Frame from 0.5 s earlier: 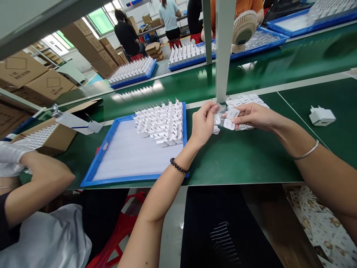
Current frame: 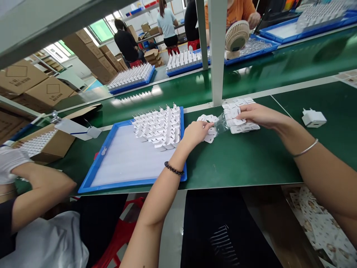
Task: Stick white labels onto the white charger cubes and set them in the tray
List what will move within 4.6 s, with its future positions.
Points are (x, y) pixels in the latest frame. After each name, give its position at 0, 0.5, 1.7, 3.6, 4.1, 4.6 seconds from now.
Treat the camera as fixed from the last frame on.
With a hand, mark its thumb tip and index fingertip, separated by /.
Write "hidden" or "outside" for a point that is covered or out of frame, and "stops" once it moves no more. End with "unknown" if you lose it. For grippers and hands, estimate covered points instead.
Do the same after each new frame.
clear plastic label backing strip: (222, 123) (219, 128) (230, 140) hidden hidden hidden
left hand: (211, 121)/(206, 132) (216, 113)/(215, 108) (223, 117)/(222, 125) (226, 125)/(219, 123) (233, 123)/(221, 127) (234, 125)/(224, 130)
right hand: (232, 120)/(241, 118) (216, 127)/(215, 125) (218, 129)/(220, 134) unknown

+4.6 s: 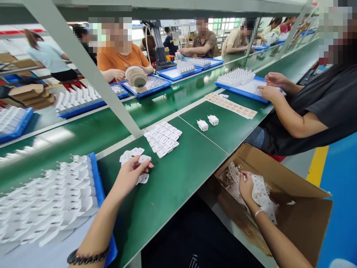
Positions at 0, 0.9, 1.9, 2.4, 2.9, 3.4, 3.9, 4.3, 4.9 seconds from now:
white charger cube: (214, 120) (163, 169) (145, 216) (135, 219) (137, 220) (138, 222) stops
white printed label: (144, 159) hidden (141, 162) (136, 196) (135, 212) (138, 214) stops
left hand: (155, 160)/(151, 165) (151, 164)/(143, 167) (150, 224)/(147, 202) (135, 225)/(135, 207) (146, 225)/(130, 211) (149, 226)/(132, 211) (151, 227)/(130, 212) stops
right hand: (234, 163)/(236, 157) (163, 173)/(160, 166) (135, 163)/(145, 161) (130, 200)/(138, 201) (134, 213)/(136, 209) (136, 217)/(141, 212) (138, 215)/(144, 211) (139, 219)/(144, 207) (135, 219)/(150, 207)

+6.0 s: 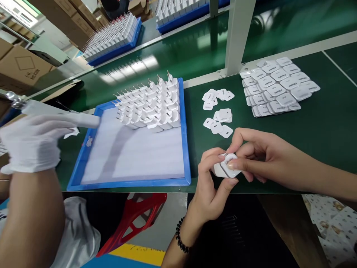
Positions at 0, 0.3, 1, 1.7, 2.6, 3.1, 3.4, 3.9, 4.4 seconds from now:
white charger cube: (223, 168) (220, 168) (220, 174) (217, 188) (147, 146) (131, 141) (113, 157) (113, 157) hidden
white charger cube: hidden hidden hidden hidden outside (325, 120) (225, 171) (214, 195) (211, 170)
white printed label: (231, 165) (226, 167) (221, 169) (214, 173) hidden hidden hidden hidden hidden
white printed label: hidden hidden hidden hidden hidden hidden hidden (222, 116) (228, 112)
left hand: (234, 182)/(224, 158) (231, 182)/(226, 155) (223, 181)/(222, 161) (214, 165)/(222, 173) (157, 142)/(156, 133) (140, 138)/(144, 124) (159, 152)/(144, 124) (229, 183)/(221, 167) (225, 171)/(217, 151)
right hand: (224, 168)/(233, 160) (224, 167)/(230, 161) (223, 178)/(218, 172) (219, 184)/(208, 172) outside unknown

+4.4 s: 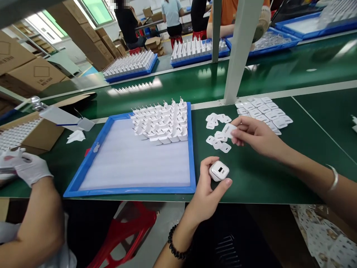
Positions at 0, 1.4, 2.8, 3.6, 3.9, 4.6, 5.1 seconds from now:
white charger cube: (219, 172) (218, 174) (222, 175) (221, 173) (218, 180) (223, 181) (229, 183)
white printed label: (229, 131) (225, 175) (229, 176) (222, 174) (218, 181) (223, 181) (230, 181)
left hand: (228, 178)/(220, 161) (230, 186)/(221, 167) (234, 188)/(224, 168) (228, 186)/(222, 165) (232, 194)/(227, 178) (226, 186)/(228, 179) (229, 181)/(233, 178)
right hand: (229, 131)/(231, 135) (222, 174)/(233, 179) (222, 174)/(243, 177) (219, 173)/(244, 175) (218, 159)/(232, 179) (218, 147)/(229, 162) (278, 122)/(278, 126)

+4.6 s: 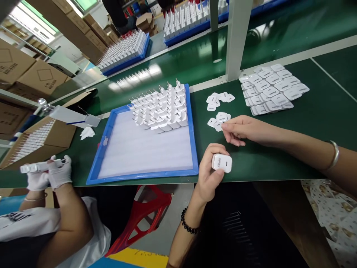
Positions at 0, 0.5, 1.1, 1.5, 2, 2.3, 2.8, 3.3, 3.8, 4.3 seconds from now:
white charger cube: (221, 163) (230, 164) (168, 150) (143, 131) (143, 136) (143, 136) hidden hidden hidden hidden
white charger cube: hidden outside outside (270, 106) (227, 150) (225, 165) (216, 154) stops
white printed label: (223, 163) (231, 163) hidden hidden hidden hidden hidden hidden hidden hidden
white printed label: hidden hidden hidden hidden hidden hidden (221, 117) (223, 119) (225, 119) (221, 152)
left hand: (225, 167)/(229, 160) (231, 162)/(235, 160) (173, 154)/(169, 146) (145, 137)/(144, 127) (207, 164)/(190, 132) (232, 167)/(225, 149) (228, 158)/(218, 145) (228, 158)/(219, 146) (228, 159)/(219, 145) (223, 163)/(218, 146)
right hand: (216, 128)/(229, 143) (286, 92)/(287, 98) (351, 88)/outside (252, 112)/(259, 100) (213, 159)/(223, 149) (229, 136)/(228, 137) (218, 118)/(219, 120) (223, 117)/(221, 118) (222, 122)/(222, 119) (217, 149)/(225, 151)

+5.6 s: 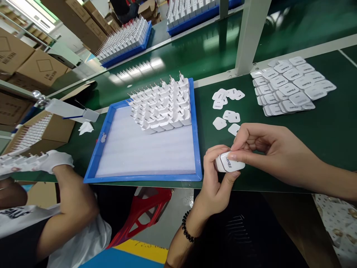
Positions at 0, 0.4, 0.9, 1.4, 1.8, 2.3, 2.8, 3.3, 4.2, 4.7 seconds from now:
white charger cube: (224, 162) (224, 163) (225, 164) (227, 166) (227, 165) (226, 164) (226, 174) (224, 182) (225, 176) (225, 186)
white printed label: (233, 161) (233, 162) (234, 163) (236, 165) (236, 164) (231, 163) (227, 174) (225, 182) (226, 176) (226, 186)
left hand: (235, 172)/(226, 151) (236, 172)/(228, 152) (238, 175)/(228, 153) (241, 176)/(231, 154) (241, 176)/(231, 154) (240, 175)/(229, 153) (245, 187)/(234, 166) (241, 184)/(236, 177) (226, 181)/(232, 167) (229, 179)/(241, 185)
right hand: (222, 157)/(239, 158) (222, 161)/(243, 158) (226, 160)/(243, 159) (227, 162)/(244, 160) (226, 162)/(242, 159) (221, 159)/(238, 158) (226, 127)/(233, 142) (227, 126)/(235, 139) (225, 127)/(232, 136) (225, 127)/(230, 136)

